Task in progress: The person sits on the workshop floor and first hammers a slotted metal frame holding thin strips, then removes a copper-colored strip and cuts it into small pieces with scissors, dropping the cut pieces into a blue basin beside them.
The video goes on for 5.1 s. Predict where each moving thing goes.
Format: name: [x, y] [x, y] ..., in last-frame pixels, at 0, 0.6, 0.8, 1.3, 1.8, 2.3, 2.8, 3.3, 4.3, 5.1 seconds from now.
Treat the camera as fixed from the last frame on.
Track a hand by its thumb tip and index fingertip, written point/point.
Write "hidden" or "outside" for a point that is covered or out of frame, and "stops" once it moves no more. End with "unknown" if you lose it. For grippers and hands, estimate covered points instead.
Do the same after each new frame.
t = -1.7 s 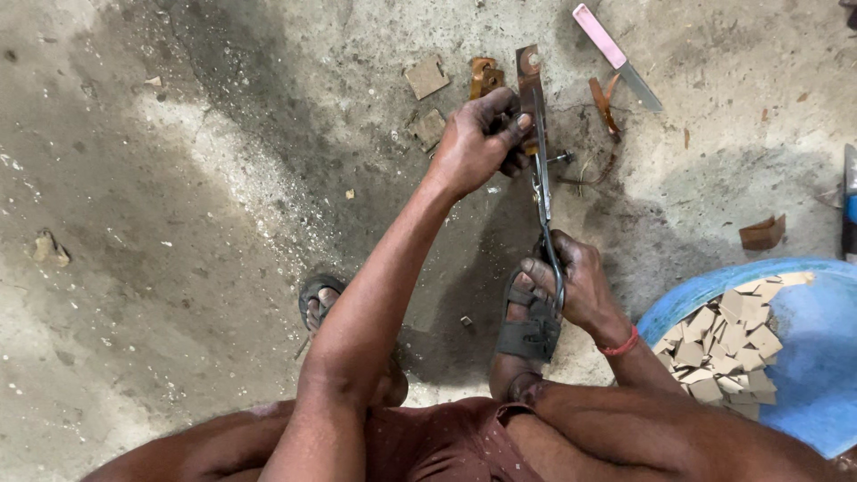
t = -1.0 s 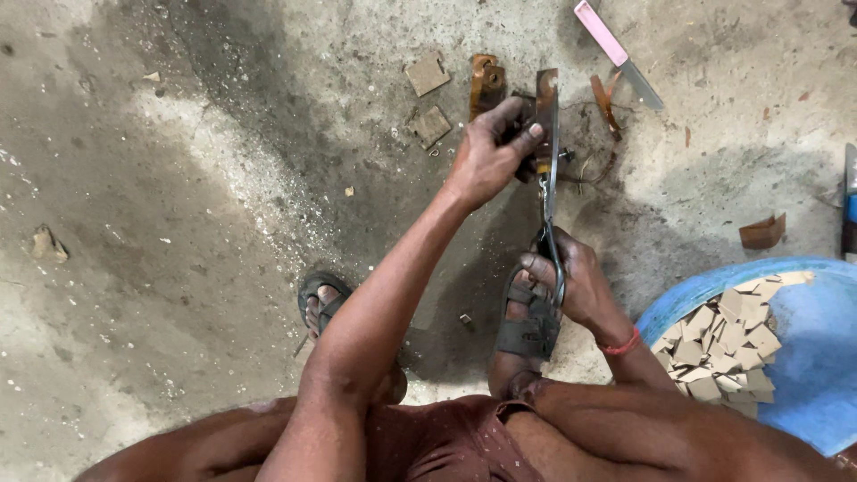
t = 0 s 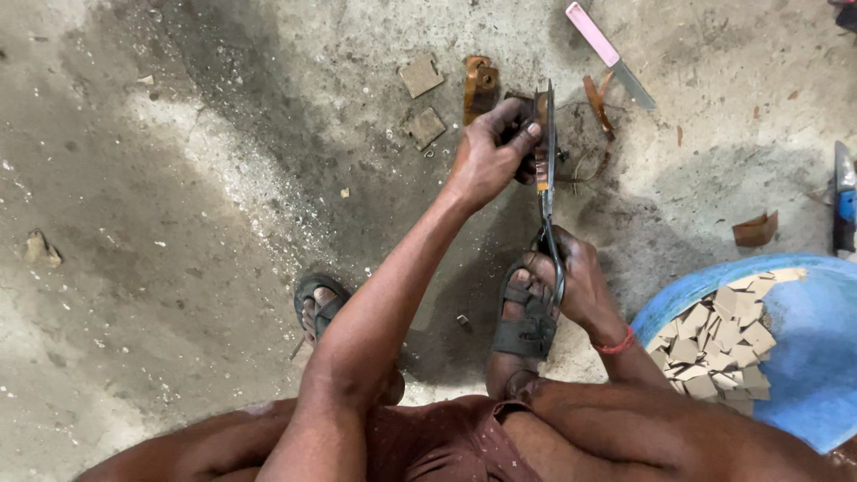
large metal scissors: [548, 198] [546, 198] [550, 198] [550, 195] [544, 191] [667, 155] [577, 196] [641, 184] [619, 161] [581, 114]
dark brown copper strip: [541, 139] [541, 153] [546, 166] [547, 163] [545, 178] [557, 140] [557, 133] hidden hidden hidden
bright orange copper strip: [474, 86] [474, 86] [474, 86] [474, 86] [474, 86] [474, 86] [474, 86] [474, 86] [482, 91] [515, 138]
brown bent copper strip: [487, 84] [487, 84] [487, 84] [487, 84] [487, 84] [487, 84] [487, 84] [487, 84] [487, 84] [522, 133]
left hand: [535, 129]/[537, 131] [536, 115]/[531, 118] [540, 134]/[529, 118] [541, 132]/[535, 133] [540, 152]/[538, 155] [556, 159]/[555, 142] [543, 131]/[550, 132] [535, 137]/[537, 126] [475, 110]/[464, 104] [493, 124]/[498, 127]
right hand: [530, 256]/[538, 255] [530, 260]/[537, 259] [533, 253]/[541, 250] [536, 257]/[540, 258] [535, 248]/[541, 251] [614, 199]/[616, 208] [560, 258]/[562, 258] [609, 232]/[597, 237] [563, 232]/[573, 231] [531, 177]/[541, 164]

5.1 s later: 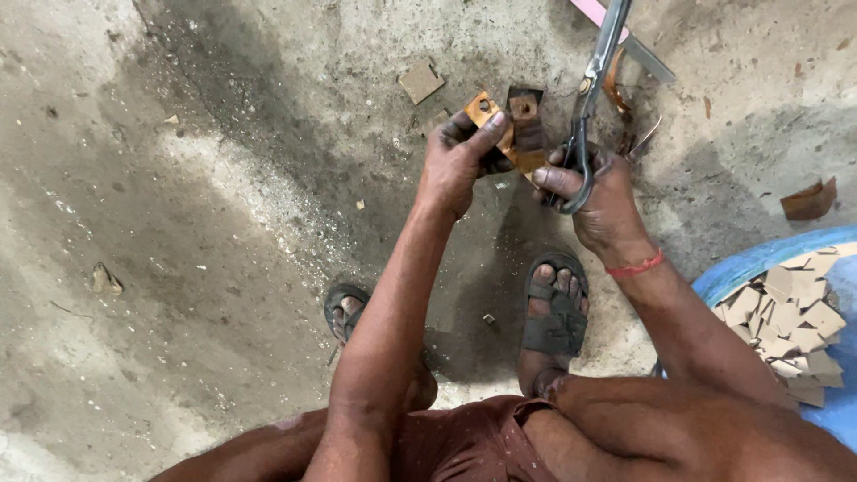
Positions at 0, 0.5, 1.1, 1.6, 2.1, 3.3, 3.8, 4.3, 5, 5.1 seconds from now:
large metal scissors: [588, 96] [599, 98] [627, 97] [553, 207] [553, 199] [566, 195] [566, 194] stops
bright orange copper strip: [506, 137] [510, 142] [524, 120] [514, 94] [515, 99] [540, 114] [547, 134] [547, 135] [550, 151] [550, 153]
brown bent copper strip: [526, 123] [549, 122] stops
left hand: [498, 117]/[505, 119] [499, 121]/[501, 117] [538, 142]/[539, 129] [518, 107]/[516, 97] [521, 114]/[522, 106] [543, 131]/[545, 116] [544, 120]/[531, 101] [543, 124]/[536, 108] [540, 129]/[537, 129] [540, 126]/[534, 127]
right hand: [540, 169]/[550, 154] [541, 178]/[554, 169] [553, 173]/[566, 171] [534, 274]/[551, 257] [534, 267]/[565, 260] [552, 261]/[567, 261] [546, 257]/[559, 257] [553, 263]/[569, 260] [550, 255]/[558, 253] [549, 256]/[559, 253]

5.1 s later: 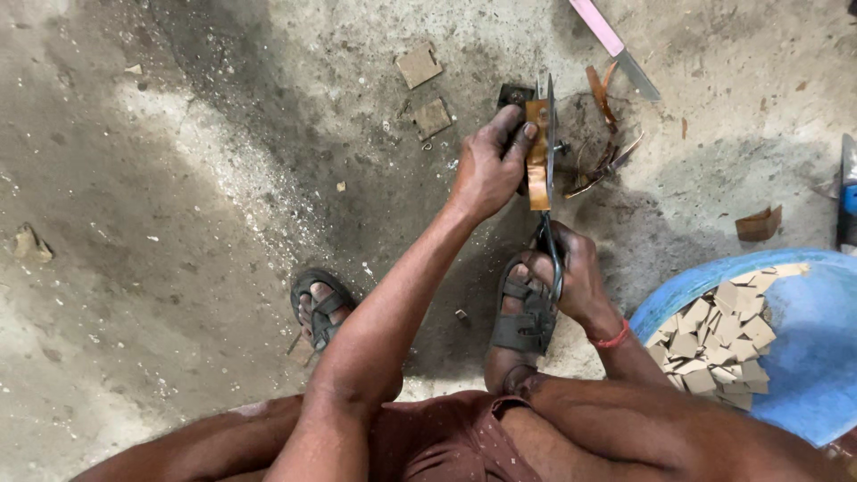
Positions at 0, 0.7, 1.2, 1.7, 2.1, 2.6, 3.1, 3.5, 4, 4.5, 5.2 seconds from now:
large metal scissors: [550, 190] [558, 185] [558, 186] [559, 183] [604, 155] [614, 142] [547, 195] [526, 203] [521, 196] [523, 202] [526, 201]
bright orange copper strip: [538, 154] [547, 172] [546, 171] [547, 181] [533, 181] [543, 169] [501, 69] [498, 76] [506, 67] [509, 83] [512, 85]
left hand: [530, 127]/[523, 128] [546, 133]/[539, 125] [544, 139]/[545, 144] [548, 157]/[545, 155] [537, 148]/[522, 147] [545, 150]/[544, 159] [514, 107]/[512, 106] [499, 110]/[499, 88] [501, 108]/[523, 94] [498, 135]/[533, 118] [504, 140]/[536, 124]
right hand: [527, 255]/[536, 253] [533, 247]/[540, 242] [536, 254]/[545, 254] [542, 249]/[542, 241] [563, 217]/[551, 210] [553, 217]/[563, 207] [532, 257]/[536, 252] [509, 269]/[533, 263] [509, 265]/[531, 269] [504, 273]/[514, 265] [506, 271]/[518, 265]

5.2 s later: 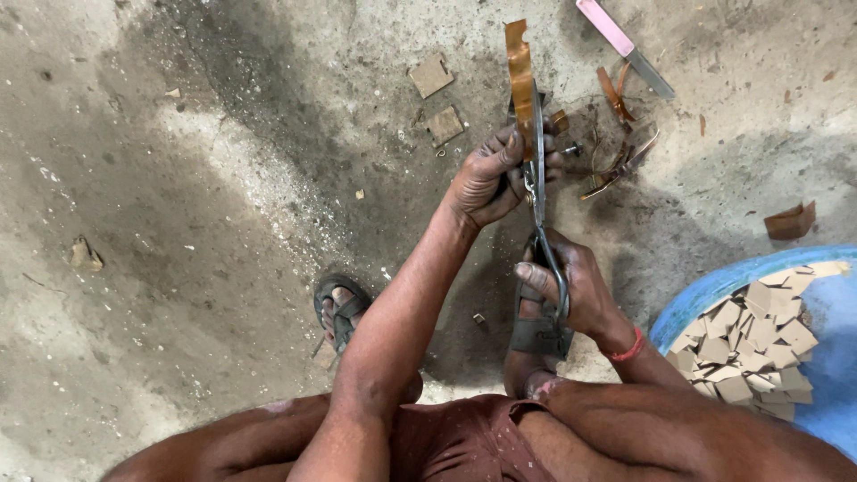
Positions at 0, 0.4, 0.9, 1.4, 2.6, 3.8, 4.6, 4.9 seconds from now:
large metal scissors: [538, 201] [544, 201] [537, 210] [543, 210] [541, 220] stops
bright orange copper strip: [521, 87] [526, 83] [526, 111] [527, 117] [527, 149] [532, 179] [533, 191] [536, 189]
left hand: [514, 141]/[546, 125] [524, 140]/[550, 127] [510, 121]/[537, 108] [514, 128]/[542, 113] [506, 126]/[543, 107] [520, 161]/[551, 144] stops
right hand: [519, 270]/[532, 265] [532, 277]/[541, 275] [524, 277]/[528, 273] [535, 279]/[543, 279] [535, 290]/[538, 290] [527, 281]/[537, 278] [530, 277]/[535, 270] [535, 285]/[541, 285]

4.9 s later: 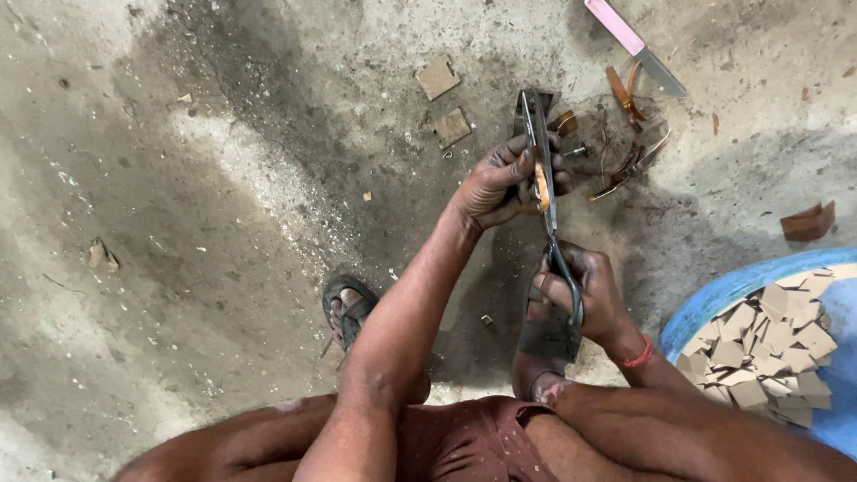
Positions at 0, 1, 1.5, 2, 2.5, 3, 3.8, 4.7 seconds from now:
large metal scissors: [550, 217] [698, 178] [716, 180] [711, 182] [684, 173] [701, 123] [709, 128] [569, 201]
bright orange copper strip: [541, 185] [652, 162] [644, 183] stops
brown bent copper strip: [565, 123] [565, 123] [565, 123] [565, 123] [589, 137] [612, 152] [638, 160] [556, 121]
left hand: [527, 156]/[557, 135] [646, 145]/[661, 117] [509, 144]/[486, 125] [492, 138]/[479, 125] [524, 139]/[531, 122] [581, 176]/[590, 173] [598, 193]/[599, 182] [547, 130]/[544, 129]
right hand: [540, 281]/[546, 282] [646, 235]/[643, 241] [665, 217]/[660, 226] [661, 213]/[659, 223] [630, 215]/[635, 218] [623, 193]/[634, 177] [618, 190]/[641, 183] [541, 263]/[559, 258]

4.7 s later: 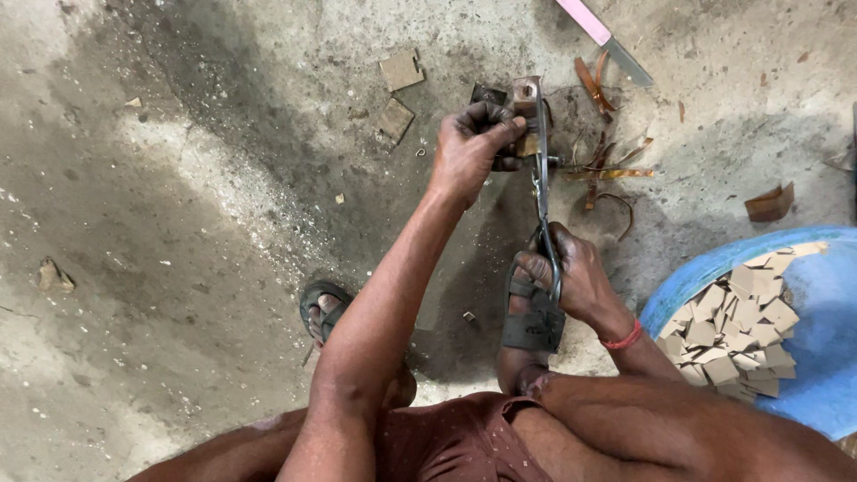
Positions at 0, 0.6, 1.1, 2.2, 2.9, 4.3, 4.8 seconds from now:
large metal scissors: [544, 194] [546, 195] [548, 195] [555, 196] [570, 176] [533, 199] [536, 201]
brown bent copper strip: [528, 115] [528, 118] [529, 117] [539, 147] [550, 167] [515, 118] [517, 118]
left hand: [519, 123]/[516, 122] [523, 123]/[521, 123] [524, 125]/[522, 123] [539, 129]/[536, 133] [550, 158]/[550, 152] [511, 118]/[510, 112] [510, 121]/[507, 109]
right hand: [519, 257]/[537, 251] [521, 255]/[540, 254] [532, 255]/[545, 257] [539, 261]/[547, 266] [548, 237]/[557, 246] [516, 268]/[534, 263] [524, 265]/[542, 270]

